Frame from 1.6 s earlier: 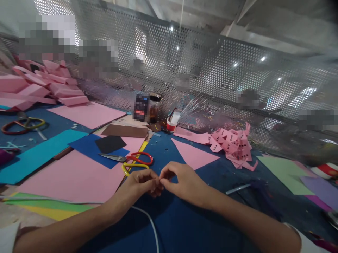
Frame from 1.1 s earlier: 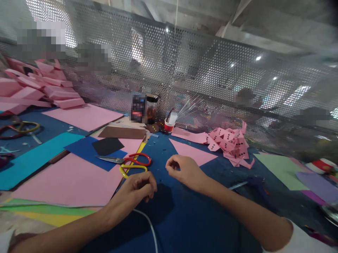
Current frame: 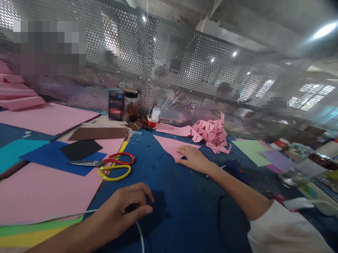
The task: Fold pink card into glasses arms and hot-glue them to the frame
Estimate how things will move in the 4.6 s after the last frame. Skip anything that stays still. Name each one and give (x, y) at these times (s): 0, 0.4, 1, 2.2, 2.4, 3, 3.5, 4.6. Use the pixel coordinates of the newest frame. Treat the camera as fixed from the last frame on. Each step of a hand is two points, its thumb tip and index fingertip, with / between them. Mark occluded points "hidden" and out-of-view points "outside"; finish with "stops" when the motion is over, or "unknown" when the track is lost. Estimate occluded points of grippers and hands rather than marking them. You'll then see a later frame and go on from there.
pink triangular card: (175, 147) (179, 142) (198, 194) (164, 190) (163, 185) (165, 190) (166, 190) (171, 185)
left hand: (152, 206)/(143, 219) (149, 192)/(154, 188) (126, 154)/(136, 160) (145, 178)/(145, 178) (143, 178)/(145, 179) (147, 206)/(152, 203) (149, 201)/(149, 205) (149, 197)/(145, 201)
right hand: (175, 162)/(175, 152) (189, 141)/(186, 140) (196, 159)/(194, 161) (177, 206)/(175, 188) (179, 198)/(174, 196) (178, 201)/(176, 205) (177, 202)/(179, 206) (178, 201)/(179, 205)

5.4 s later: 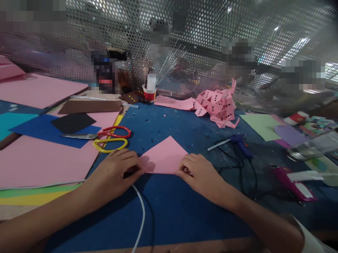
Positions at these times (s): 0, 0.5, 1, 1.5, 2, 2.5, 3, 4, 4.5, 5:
left hand: (145, 168)/(142, 170) (154, 169)/(148, 172) (152, 169)/(146, 172) (153, 169)/(148, 171) (153, 169)/(147, 171) (152, 171)/(155, 171) (151, 172)/(160, 177) (149, 172)/(165, 173) stops
right hand: (176, 171)/(181, 174) (177, 171)/(182, 174) (181, 173)/(185, 175) (183, 171)/(188, 175) (185, 171)/(190, 176) (185, 171)/(189, 176) (184, 171)/(189, 175) (191, 173)/(193, 175) (199, 172)/(198, 175) (201, 172)/(200, 175)

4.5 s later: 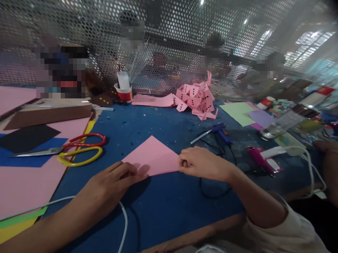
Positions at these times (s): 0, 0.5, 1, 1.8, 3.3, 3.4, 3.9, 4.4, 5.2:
left hand: (130, 179)/(148, 173) (130, 179)/(148, 175) (130, 179)/(148, 174) (131, 179)/(149, 174) (130, 178)/(149, 174) (130, 178)/(148, 174) (129, 177)/(148, 177) (133, 178)/(144, 174) (129, 174)/(127, 177)
right hand: (183, 166)/(183, 170) (185, 166)/(184, 169) (183, 166)/(184, 169) (184, 166)/(186, 168) (188, 166)/(188, 167) (189, 167)/(189, 168) (189, 166)/(190, 168) (156, 178)/(157, 176) (159, 171)/(160, 173)

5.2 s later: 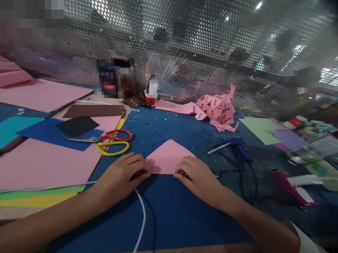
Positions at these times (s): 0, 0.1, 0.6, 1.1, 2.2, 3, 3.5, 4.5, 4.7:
left hand: (149, 172)/(147, 174) (149, 171)/(146, 175) (149, 171)/(147, 175) (148, 169)/(147, 172) (144, 168)/(141, 172) (141, 166)/(140, 169) (137, 166)/(137, 169) (138, 167)/(136, 168) (143, 168)/(141, 170)
right hand: (176, 175)/(177, 176) (175, 176)/(176, 178) (181, 164)/(179, 152) (186, 158)/(182, 149) (176, 171)/(177, 174) stops

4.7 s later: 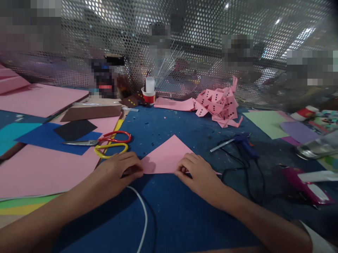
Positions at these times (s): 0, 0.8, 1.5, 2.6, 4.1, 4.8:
left hand: (142, 170)/(141, 171) (150, 168)/(144, 170) (142, 171)/(160, 173) (144, 179)/(160, 175) (165, 190)/(173, 177) (171, 191)/(180, 176)
right hand: (177, 171)/(180, 174) (178, 171)/(181, 173) (177, 170)/(180, 173) (177, 169)/(180, 173) (186, 171)/(191, 174) (191, 171)/(194, 173)

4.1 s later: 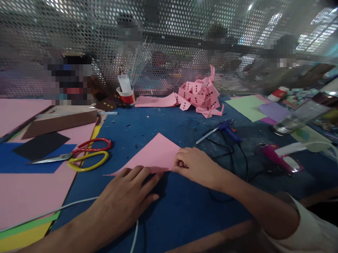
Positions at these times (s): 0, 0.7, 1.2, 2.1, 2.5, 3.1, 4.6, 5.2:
left hand: (154, 191)/(161, 176) (161, 190)/(168, 173) (164, 188)/(170, 172) (172, 193)/(174, 174) (172, 196)/(176, 173) (175, 193)/(179, 170) (180, 189)/(185, 167) (182, 188)/(187, 167)
right hand: (173, 168)/(178, 169) (179, 166)/(182, 168) (179, 166)/(182, 168) (185, 165)/(187, 166) (187, 165)/(187, 166) (190, 165)/(191, 166) (198, 162)/(197, 164) (200, 161)/(199, 164)

